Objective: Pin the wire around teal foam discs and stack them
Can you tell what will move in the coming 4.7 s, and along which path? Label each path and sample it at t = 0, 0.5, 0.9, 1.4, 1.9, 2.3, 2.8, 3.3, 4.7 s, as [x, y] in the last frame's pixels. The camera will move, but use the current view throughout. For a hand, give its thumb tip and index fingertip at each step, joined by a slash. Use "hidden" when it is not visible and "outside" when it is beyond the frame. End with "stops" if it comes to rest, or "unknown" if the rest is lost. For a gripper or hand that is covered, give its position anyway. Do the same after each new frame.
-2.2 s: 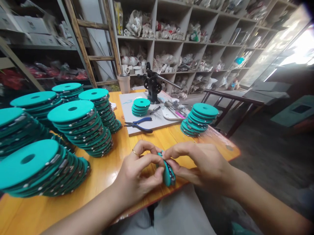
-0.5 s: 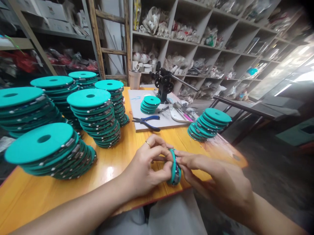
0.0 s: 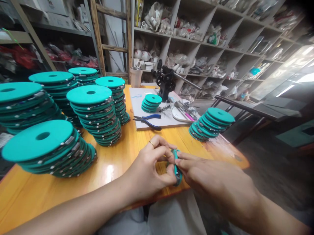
teal foam disc wound with wire: [177, 168] [178, 166] [178, 166] [185, 154] [5, 111] [27, 135] [39, 130] stops
teal foam disc wound with wire: [221, 116] [221, 116] [221, 116] [221, 116] [221, 116] [221, 116] [220, 115] [220, 114] [182, 152]
left hand: [173, 167]/[176, 167] [173, 166]/[175, 167] [174, 166]/[175, 166] [161, 151]/[164, 144] [162, 137]/[172, 135] [159, 160]/[171, 152] [152, 158]/[165, 155] [140, 134]/[148, 128] [165, 157]/[160, 169]
right hand: [190, 181]/[178, 178] [182, 184]/[177, 158] [181, 183]/[176, 161] [184, 172]/[192, 143] unknown

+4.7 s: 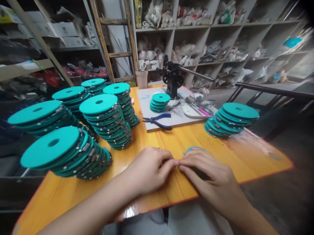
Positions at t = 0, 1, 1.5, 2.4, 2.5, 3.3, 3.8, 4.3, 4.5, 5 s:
small dark square tab: hidden [170, 159] [185, 158] [186, 158] [186, 158] [190, 159] stops
left hand: [176, 160]/[173, 172] [164, 162]/[165, 162] [188, 162]/[176, 159] [191, 163]/[177, 161] [190, 165]/[177, 159] [190, 170]/[189, 159] [190, 164]/[192, 168] [190, 164]/[192, 167] [189, 164]/[192, 168] [188, 164]/[191, 167]
right hand: [183, 164]/[178, 166] [185, 162]/[185, 166] [192, 161]/[192, 165] [190, 162]/[191, 167] [188, 162]/[188, 167] [191, 164]/[190, 165] [198, 162]/[196, 164] stops

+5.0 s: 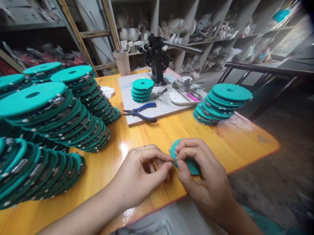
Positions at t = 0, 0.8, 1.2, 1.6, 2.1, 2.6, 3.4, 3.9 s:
teal foam disc wound with wire: [185, 155] [185, 155] [185, 155] [185, 155] [190, 157] [186, 169] [185, 167] [189, 175]
left hand: [172, 164]/[176, 165] [168, 162]/[173, 162] [164, 161]/[167, 165] [163, 162]/[163, 169] [168, 181]/[176, 184] [173, 160]/[184, 168] [172, 154]/[175, 156] [173, 156]/[180, 157]
right hand: [182, 160]/[181, 162] [178, 161]/[175, 161] [175, 160]/[170, 159] [177, 164]/[172, 166] [196, 174]/[203, 143] [177, 183]/[179, 139] [180, 189]/[180, 142] [192, 158]/[188, 156]

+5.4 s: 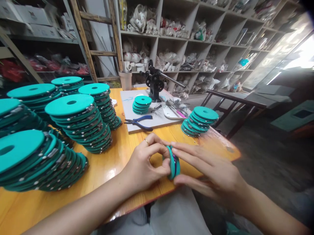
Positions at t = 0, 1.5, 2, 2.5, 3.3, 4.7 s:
teal foam disc wound with wire: [173, 163] outside outside outside outside outside
teal foam disc wound with wire: [206, 114] [205, 115] [198, 123] [170, 149] [171, 149] [170, 151]
right hand: [179, 180]/[173, 153] [202, 120]/[197, 113] [194, 134]/[188, 121] [168, 160]/[165, 145] [169, 162]/[166, 147] unknown

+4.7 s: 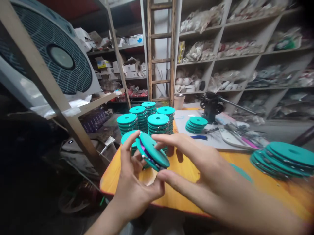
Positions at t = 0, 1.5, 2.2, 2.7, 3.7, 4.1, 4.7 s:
teal foam disc wound with wire: [153, 151] [137, 135] [136, 133] stops
teal foam disc wound with wire: [240, 173] [240, 173] [240, 173] [240, 173] [242, 183] [239, 183] [239, 183]
left hand: [166, 172]/[141, 132] [146, 148]/[128, 133] [147, 148]/[128, 132] [143, 148]/[120, 131] [234, 221]/[248, 224] [228, 188]/[234, 194] [202, 171]/[202, 176]
right hand: [161, 173]/[153, 142] [147, 138]/[129, 132] [148, 142]/[135, 133] [241, 150]/[222, 136] [263, 204]/[245, 187] [237, 196]/[227, 182] [225, 180]/[220, 181]

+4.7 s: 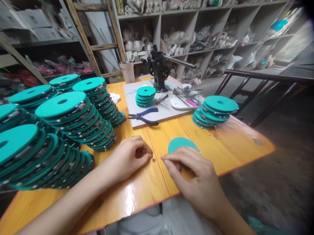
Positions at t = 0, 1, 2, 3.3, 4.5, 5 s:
small dark square tab: [154, 160] [158, 160] [161, 165] [167, 162] stops
left hand: [150, 154]/[152, 158] [160, 160]/[155, 153] [161, 163]/[153, 156] [158, 155]/[146, 149] [166, 162]/[166, 164] [166, 164]/[167, 165]
right hand: [169, 160]/[164, 164] [169, 162]/[170, 172] [170, 169]/[171, 175] [167, 163]/[162, 158] [173, 160]/[173, 163] [172, 160]/[172, 163]

